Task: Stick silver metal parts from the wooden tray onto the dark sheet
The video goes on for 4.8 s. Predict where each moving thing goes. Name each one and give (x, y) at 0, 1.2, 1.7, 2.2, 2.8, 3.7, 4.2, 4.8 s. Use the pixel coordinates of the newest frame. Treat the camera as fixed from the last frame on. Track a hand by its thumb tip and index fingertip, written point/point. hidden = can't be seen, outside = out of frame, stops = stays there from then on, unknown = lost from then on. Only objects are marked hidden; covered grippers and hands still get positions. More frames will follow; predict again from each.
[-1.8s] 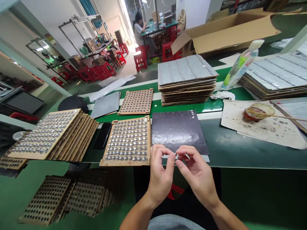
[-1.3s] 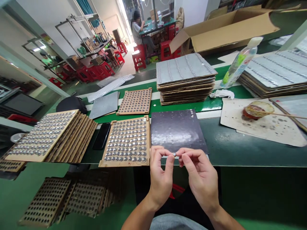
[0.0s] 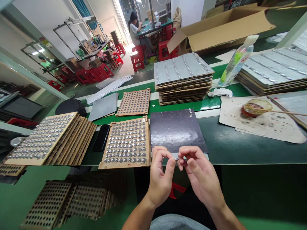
small silver metal part: hidden hidden hidden hidden (173, 153) (172, 156) (173, 159) (174, 161)
left hand: (172, 156)/(173, 162) (130, 125)/(129, 127) (122, 125)/(118, 124) (137, 138)/(138, 140) (170, 152)/(171, 156) (167, 155)/(169, 161) (169, 157)/(171, 164) (169, 159)/(172, 165)
right hand: (185, 156)/(182, 157) (189, 131)/(190, 128) (194, 123)/(195, 122) (192, 116)/(191, 117) (175, 152)/(174, 155) (176, 156)/(176, 160) (183, 153)/(180, 158) (181, 157)/(177, 158)

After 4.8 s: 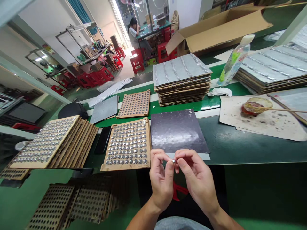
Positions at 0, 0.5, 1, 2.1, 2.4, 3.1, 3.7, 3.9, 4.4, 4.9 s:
left hand: (169, 159)/(172, 166) (168, 158)/(171, 164) (167, 158)/(170, 164) (169, 160)/(172, 165) (171, 160)/(173, 166) (168, 157)/(170, 164) (169, 155)/(172, 163) (155, 145)/(159, 153) (123, 125)/(119, 124) (123, 125)/(119, 124)
right hand: (181, 157)/(177, 158) (178, 157)/(176, 164) (183, 156)/(180, 164) (183, 157)/(178, 159) (177, 157)/(179, 167) (178, 161)/(177, 166) (176, 158)/(176, 162) (178, 152)/(179, 148) (185, 141)/(186, 138) (194, 128)/(194, 128)

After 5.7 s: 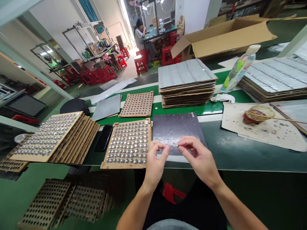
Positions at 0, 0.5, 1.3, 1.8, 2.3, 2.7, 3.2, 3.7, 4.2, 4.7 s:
small silver metal part: (177, 146) (175, 157) (176, 159) (176, 160) (176, 160) (177, 160) (177, 161) (176, 162) (177, 163) hidden
left hand: (167, 145)/(168, 150) (172, 154)/(173, 161) (171, 158)/(173, 163) (171, 158)/(172, 162) (170, 159)/(172, 164) (171, 158)/(172, 164) (173, 157)/(174, 166) (172, 158)/(173, 165) (173, 159)/(173, 166) (140, 126)/(141, 129)
right hand: (179, 143)/(178, 144) (179, 160)/(177, 160) (187, 158)/(183, 162) (186, 166)/(183, 170) (184, 162)/(182, 161) (179, 162)/(179, 167) (180, 160)/(179, 161) (182, 159)/(181, 164) (180, 158)/(179, 164) (186, 141)/(187, 141)

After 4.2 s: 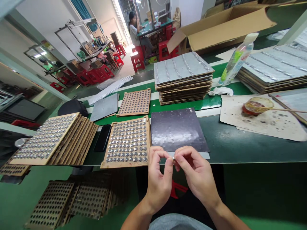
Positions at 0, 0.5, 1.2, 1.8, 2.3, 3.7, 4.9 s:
small silver metal part: hidden hidden hidden hidden (172, 149) (172, 155) (174, 159)
left hand: (169, 156)/(171, 162) (138, 124)/(139, 127) (134, 124)/(131, 122) (143, 138)/(145, 141) (169, 146)/(170, 151) (166, 152)/(169, 159) (168, 156)/(172, 164)
right hand: (176, 154)/(176, 160) (183, 137)/(185, 136) (190, 130)/(190, 131) (189, 110)/(192, 108) (175, 149)/(173, 150) (181, 157)/(179, 160) (182, 155)/(178, 156)

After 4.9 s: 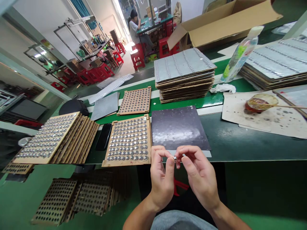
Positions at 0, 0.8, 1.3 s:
left hand: (169, 155)/(173, 162) (168, 152)/(171, 160) (147, 134)/(151, 141)
right hand: (183, 154)/(179, 155) (176, 157)/(176, 163) (178, 150)/(177, 147)

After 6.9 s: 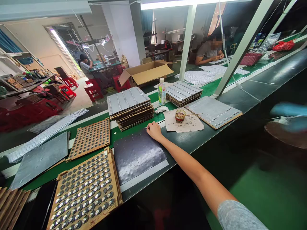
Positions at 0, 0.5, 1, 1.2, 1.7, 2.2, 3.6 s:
small silver metal part: hidden hidden (141, 149) (134, 172) (129, 181) (128, 183) (129, 185)

